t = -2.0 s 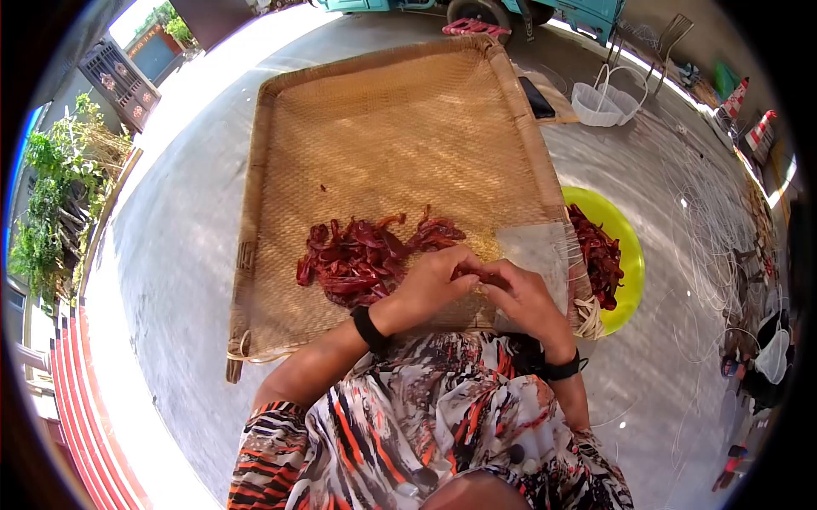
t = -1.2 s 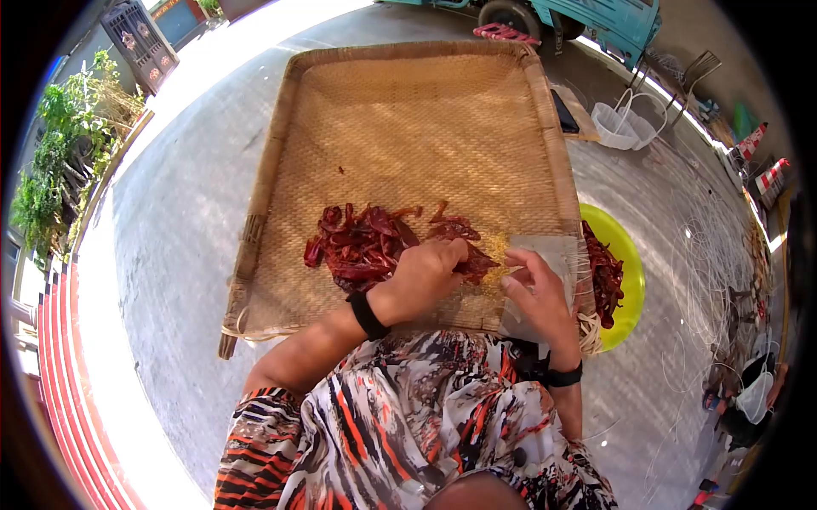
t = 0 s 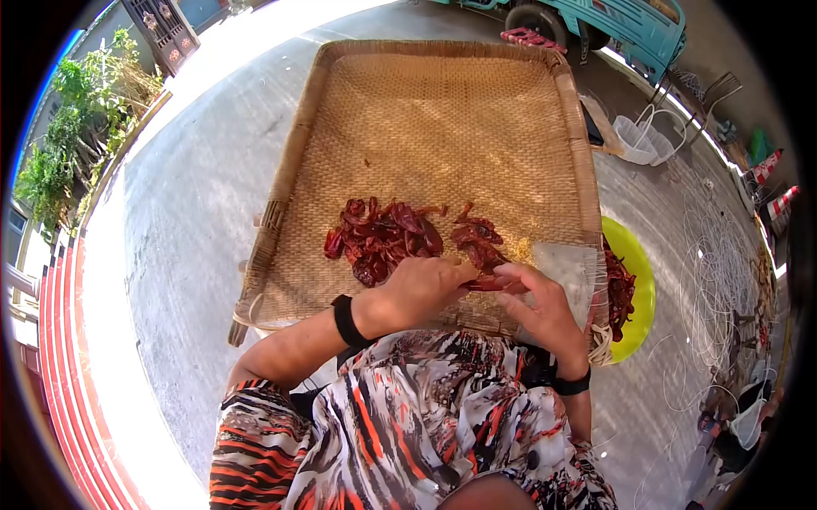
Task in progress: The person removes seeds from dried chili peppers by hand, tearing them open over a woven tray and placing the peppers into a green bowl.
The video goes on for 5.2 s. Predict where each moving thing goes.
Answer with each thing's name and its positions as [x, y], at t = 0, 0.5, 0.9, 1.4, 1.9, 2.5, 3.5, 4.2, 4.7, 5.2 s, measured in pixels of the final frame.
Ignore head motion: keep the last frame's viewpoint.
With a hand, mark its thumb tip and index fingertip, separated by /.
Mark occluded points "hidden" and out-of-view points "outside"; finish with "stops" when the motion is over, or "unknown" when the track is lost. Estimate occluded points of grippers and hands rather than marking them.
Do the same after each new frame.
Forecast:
dried red chili pepper: [492, 282] [612, 254] hidden hidden hidden hidden hidden hidden hidden hidden
dried red chili pepper: hidden hidden hidden [512, 287] [629, 278] hidden hidden hidden hidden hidden
dried red chili pepper: hidden hidden hidden hidden hidden hidden hidden hidden [449, 243] [529, 291]
left hand: [463, 294]/[469, 279] [406, 228]/[415, 221] [424, 225]/[437, 212] [496, 304]/[504, 269] [428, 244]/[441, 225] [508, 289]/[518, 274] [437, 249]/[441, 241] [435, 253]/[453, 229] [439, 253]/[447, 237] [489, 300]/[497, 282]
right hand: [505, 296]/[502, 273] [621, 272]/[629, 260] [580, 276]/[588, 259] [509, 302]/[510, 283] [626, 273]/[638, 259] [515, 304]/[511, 282] [557, 273]/[546, 263] [594, 274]/[598, 264] [560, 284]/[563, 268] [530, 295]/[527, 282]

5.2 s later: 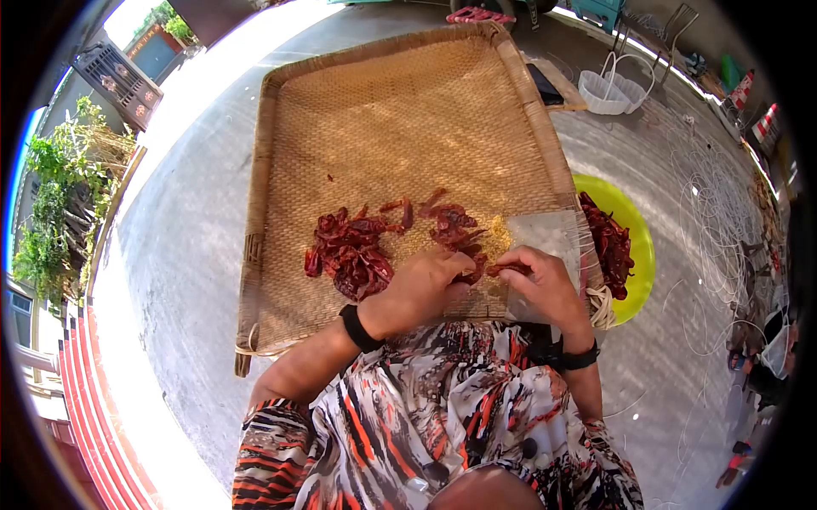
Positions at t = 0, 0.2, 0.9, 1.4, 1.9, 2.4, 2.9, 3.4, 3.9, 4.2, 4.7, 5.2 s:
dried red chili pepper: [507, 269] [580, 234] hidden hidden hidden hidden hidden hidden hidden hidden hidden hidden
dried red chili pepper: hidden hidden [482, 289] [616, 235] hidden hidden hidden hidden hidden hidden hidden hidden
dried red chili pepper: hidden hidden hidden hidden [449, 268] [503, 258] [608, 233] hidden hidden hidden hidden hidden
dried red chili pepper: hidden hidden hidden hidden hidden hidden hidden [472, 272] [585, 222] hidden hidden hidden
dried red chili pepper: hidden hidden hidden hidden hidden hidden hidden hidden hidden [473, 262] [514, 258] hidden
left hand: [466, 287]/[470, 267] [446, 264]/[446, 250] [470, 301]/[478, 282] [366, 261]/[379, 251] [427, 279]/[429, 261] [435, 285]/[442, 256] [357, 246]/[357, 232] [459, 276]/[461, 268] [461, 260]/[459, 256] [466, 259]/[464, 255] [464, 265]/[465, 248] [364, 233]/[367, 218]
right hand: [508, 274]/[503, 261] [578, 239]/[580, 224] [489, 295]/[488, 286] [618, 236]/[625, 223] [515, 266]/[515, 238] [522, 262]/[517, 254] [604, 232]/[615, 216] [485, 286]/[480, 264] [601, 234]/[603, 222] [608, 232]/[614, 218] [525, 267]/[520, 251] [611, 242]/[621, 223]

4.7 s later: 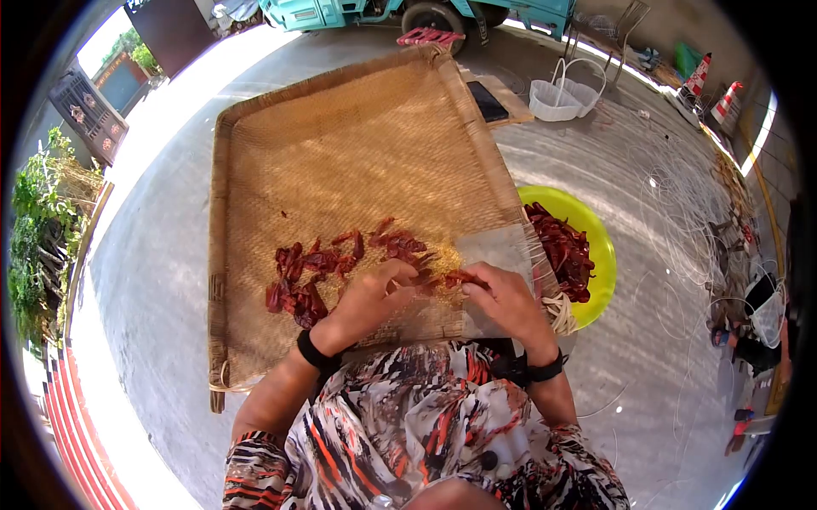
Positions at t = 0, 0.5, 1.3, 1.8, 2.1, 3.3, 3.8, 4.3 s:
dried red chili pepper: hidden hidden hidden hidden hidden [427, 291] [514, 240] hidden
left hand: [412, 290]/[412, 274] [318, 267]/[320, 251] [423, 314]/[424, 296] [287, 305]/[285, 268] [315, 313]/[308, 274] [400, 302]/[403, 282] [404, 302]/[406, 288] [425, 311]/[425, 286]
right hand: [473, 286]/[467, 271] [563, 249]/[572, 230] [438, 304]/[435, 291] [575, 240]/[585, 228] [550, 246]/[553, 232] [431, 304]/[426, 288] [524, 245]/[525, 235] [442, 299]/[440, 284]

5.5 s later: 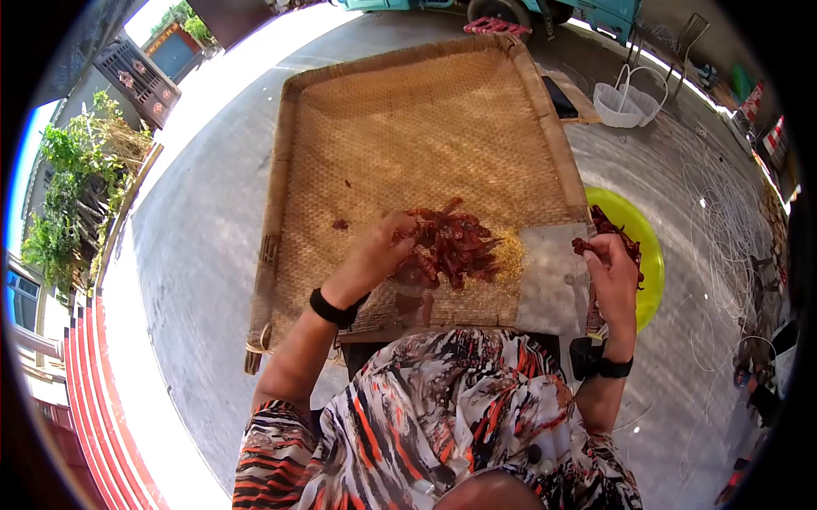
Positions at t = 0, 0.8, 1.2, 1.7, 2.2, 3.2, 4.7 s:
dried red chili pepper: hidden hidden hidden hidden [499, 298] [507, 281] hidden
left hand: [410, 244]/[412, 225] [441, 270]/[438, 256] [465, 286]/[477, 271] [420, 317]/[433, 297] [479, 298]/[489, 280] [492, 287]/[492, 274] [439, 257]/[438, 248]
right hand: [588, 254]/[593, 246] [533, 275]/[535, 252] [541, 272]/[544, 260] [599, 253]/[602, 240] [497, 312]/[488, 291] [514, 292]/[517, 283] [521, 280]/[523, 258]

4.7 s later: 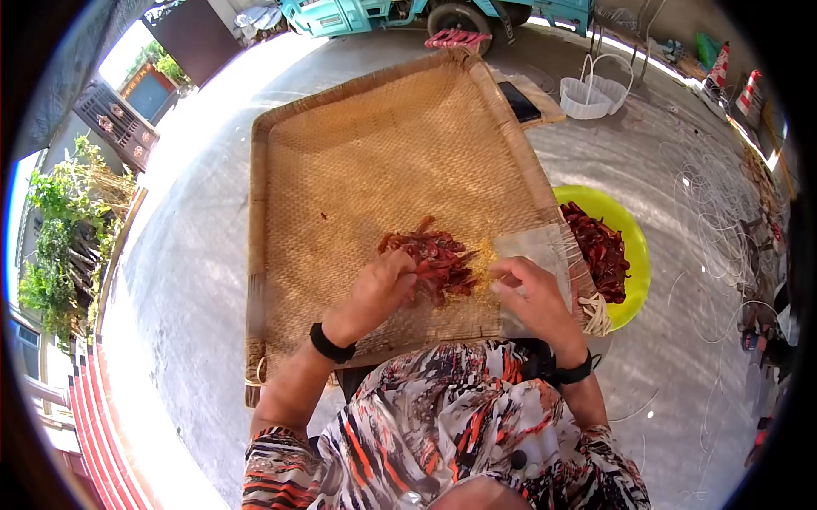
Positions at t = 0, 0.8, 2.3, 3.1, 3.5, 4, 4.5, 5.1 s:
left hand: [413, 278]/[411, 270] [375, 244]/[371, 237] [381, 273]/[379, 265] [437, 262]/[438, 247] [415, 247]/[421, 235] [423, 261]/[421, 252] [458, 297]/[456, 288] [465, 301]/[460, 289]
right hand: [495, 291]/[494, 269] [606, 245]/[614, 228] [556, 260]/[557, 243] [554, 255]/[555, 245] [605, 246]/[612, 229] [532, 268]/[532, 249] [483, 300]/[477, 269] [483, 293]/[485, 267]

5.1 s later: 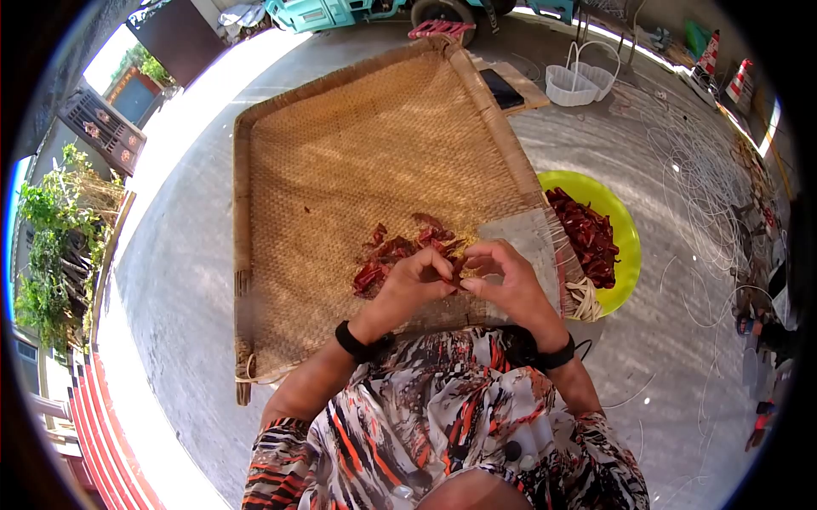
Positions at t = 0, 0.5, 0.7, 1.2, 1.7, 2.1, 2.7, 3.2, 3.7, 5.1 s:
dried red chili pepper: [458, 270] [470, 261] [512, 230] hidden hidden hidden hidden hidden hidden hidden
left hand: [449, 288]/[443, 277] [450, 280]/[446, 272] [440, 276]/[436, 272] [427, 262]/[424, 255] [454, 251]/[451, 240] [436, 275]/[425, 246] [397, 275]/[392, 263] [386, 259]/[373, 233] [404, 261]/[399, 241] [422, 293]/[419, 273]
right hand: [466, 280]/[468, 253] [485, 262]/[484, 257] [530, 234]/[528, 229] [495, 254]/[498, 225] [452, 259]/[455, 244] [486, 220]/[486, 203] [444, 236]/[436, 219] [444, 232]/[440, 225] [579, 210]/[587, 189] [436, 291]/[429, 268]

